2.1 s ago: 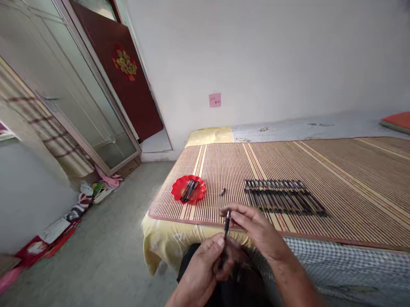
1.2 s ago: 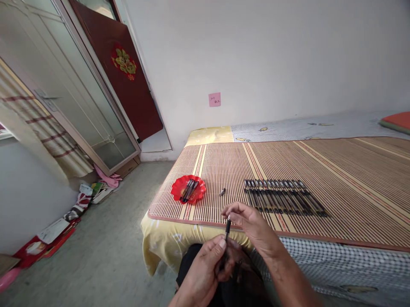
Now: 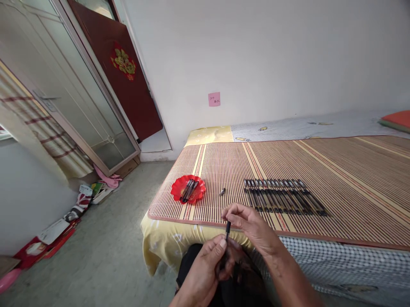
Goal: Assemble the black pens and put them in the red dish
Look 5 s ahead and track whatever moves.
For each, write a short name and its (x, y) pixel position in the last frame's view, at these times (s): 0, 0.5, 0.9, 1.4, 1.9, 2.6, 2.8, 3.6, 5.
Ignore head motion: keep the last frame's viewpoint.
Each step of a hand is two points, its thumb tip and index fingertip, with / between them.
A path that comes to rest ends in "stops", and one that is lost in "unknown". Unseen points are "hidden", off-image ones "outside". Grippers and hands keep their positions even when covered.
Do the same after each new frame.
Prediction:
black pen: (226, 237) (223, 236) (221, 238) (218, 239) (216, 238) (204, 233) (207, 234) (217, 242) (215, 240)
pen cap: (223, 192) (223, 192) (223, 192) (223, 192) (223, 192) (224, 191) (227, 198) (219, 212) (217, 216)
left hand: (227, 237)/(236, 253) (228, 237)/(231, 249) (229, 241)/(226, 250) (220, 233)/(226, 245) (219, 238)/(219, 248) (208, 233)/(205, 239) (210, 237)/(209, 241) (220, 248)/(217, 253) (218, 242)/(221, 252)
right hand: (227, 214)/(225, 216) (225, 214)/(221, 218) (220, 216)/(218, 221) (217, 215)/(216, 221) (215, 217)/(212, 223) (222, 195)/(221, 191) (222, 200)/(223, 199) (221, 207)/(218, 203) (215, 220)/(216, 222)

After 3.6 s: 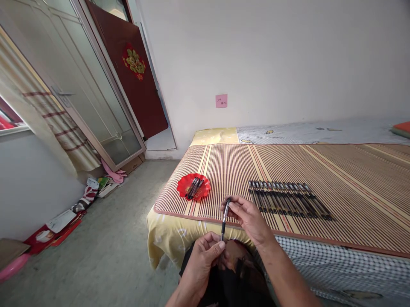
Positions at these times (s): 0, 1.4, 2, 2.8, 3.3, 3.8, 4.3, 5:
black pen: (223, 235) (221, 233) (218, 226) (191, 186) (194, 185) stops
left hand: (227, 241)/(222, 246) (225, 235)/(226, 246) (218, 232)/(217, 237) (187, 187)/(188, 191) (189, 188)/(189, 189) (190, 187)/(189, 189) (193, 191)/(192, 188) (195, 190)/(193, 189)
right hand: (229, 203)/(225, 199) (222, 215)/(223, 217) (221, 215)/(219, 223) (221, 242)/(217, 245) stops

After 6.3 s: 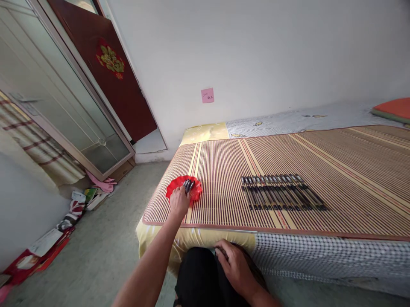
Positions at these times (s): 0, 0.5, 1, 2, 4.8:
left hand: (188, 192)/(187, 192) (211, 260)/(207, 276) (213, 278)/(211, 283) (234, 300)/outside (219, 197)/(215, 189)
right hand: (218, 249)/(214, 253) (218, 250)/(214, 254) (218, 252)/(214, 255) (223, 267)/(220, 269) unknown

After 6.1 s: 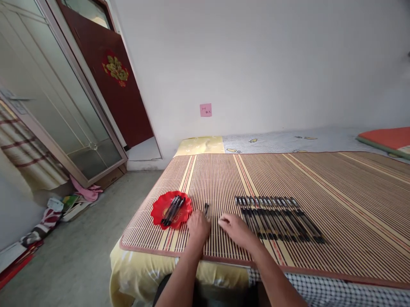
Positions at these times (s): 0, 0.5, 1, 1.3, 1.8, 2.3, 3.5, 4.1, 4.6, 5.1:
black pen with clear barrel: (206, 212) (210, 209) (208, 207) (207, 203) (210, 200) (213, 202) (215, 204) (216, 203) stops
pen cap: (206, 208) (210, 199) (209, 195) (209, 192) (212, 198) stops
pen refill with tip: hidden hidden hidden hidden (240, 180) (240, 180) (231, 188) (223, 185) stops
left hand: (204, 219)/(202, 217) (210, 215)/(208, 217) (210, 211)/(206, 213) (210, 206)/(208, 209) (209, 205)/(213, 206) (212, 205)/(216, 208) (216, 204)/(218, 208) (216, 201)/(222, 208) (219, 201)/(221, 206) (220, 202)/(221, 206)
right hand: (219, 228)/(221, 235) (216, 195)/(215, 201) (212, 190)/(214, 195) (213, 189)/(214, 193) (253, 173)/(251, 175) (251, 174)/(249, 175) (241, 178)/(237, 176) (224, 186)/(219, 183) (220, 186)/(216, 189) (226, 182)/(218, 184)

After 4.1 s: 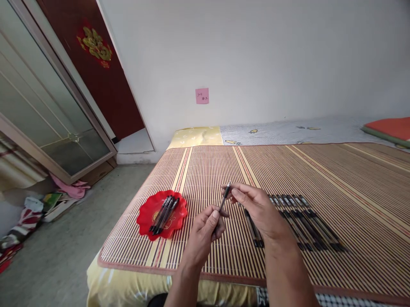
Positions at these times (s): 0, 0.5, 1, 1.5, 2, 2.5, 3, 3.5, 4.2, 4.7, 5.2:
black pen with clear barrel: (219, 212) (221, 211) (222, 209) (228, 212) (229, 215) (229, 214) (229, 215) (229, 216) (229, 215) (228, 217) (231, 218)
pen refill with tip: (228, 188) (227, 187) (230, 185) (237, 188) (239, 190) (239, 191) (240, 192) (240, 193) (239, 192) (238, 192) (237, 195)
left hand: (218, 210)/(226, 217) (223, 212)/(224, 215) (224, 212)/(225, 215) (230, 215)/(230, 219) (232, 216)/(228, 220) (231, 216)/(228, 220) (232, 216)/(229, 221) (232, 216)/(229, 221) (232, 215)/(230, 220) (227, 212)/(237, 223) (233, 218)/(236, 226)
right hand: (230, 190)/(222, 185) (225, 190)/(219, 193) (232, 184)/(221, 186) (239, 186)/(233, 186) (242, 185)/(235, 185) (239, 188)/(234, 186) (239, 188)/(237, 189) (240, 187)/(240, 191) (238, 189)/(234, 188) (238, 189)/(234, 190) (237, 190)/(233, 193)

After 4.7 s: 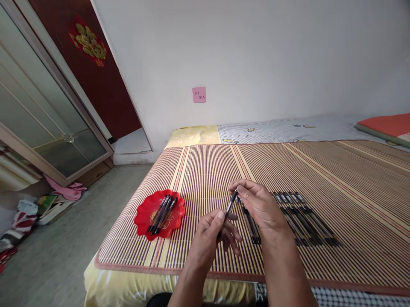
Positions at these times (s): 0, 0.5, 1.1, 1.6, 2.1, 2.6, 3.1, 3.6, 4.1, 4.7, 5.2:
black pen with clear barrel: (226, 215) (229, 216) (219, 210) (217, 210) (217, 210) (219, 210) (224, 211) (222, 211) stops
pen cap: (222, 209) (222, 209) (222, 209) (222, 209) (224, 205) (238, 179) (236, 182) (225, 190) (227, 191) (227, 190) (220, 192)
left hand: (225, 210)/(235, 221) (231, 215)/(234, 224) (222, 208)/(224, 214) (220, 207)/(221, 211) (221, 208)/(220, 211) (222, 209)/(220, 213) (227, 212)/(224, 216) (223, 210)/(227, 215) (225, 212)/(225, 216) stops
right hand: (235, 187)/(232, 189) (234, 188)/(231, 191) (236, 185)/(228, 182) (236, 202)/(232, 204) (227, 208)/(225, 209) (239, 179)/(241, 179) (237, 181)/(235, 179) (228, 190)/(225, 189) (227, 193)/(228, 193) (224, 194)/(225, 193) (223, 193)/(222, 191)

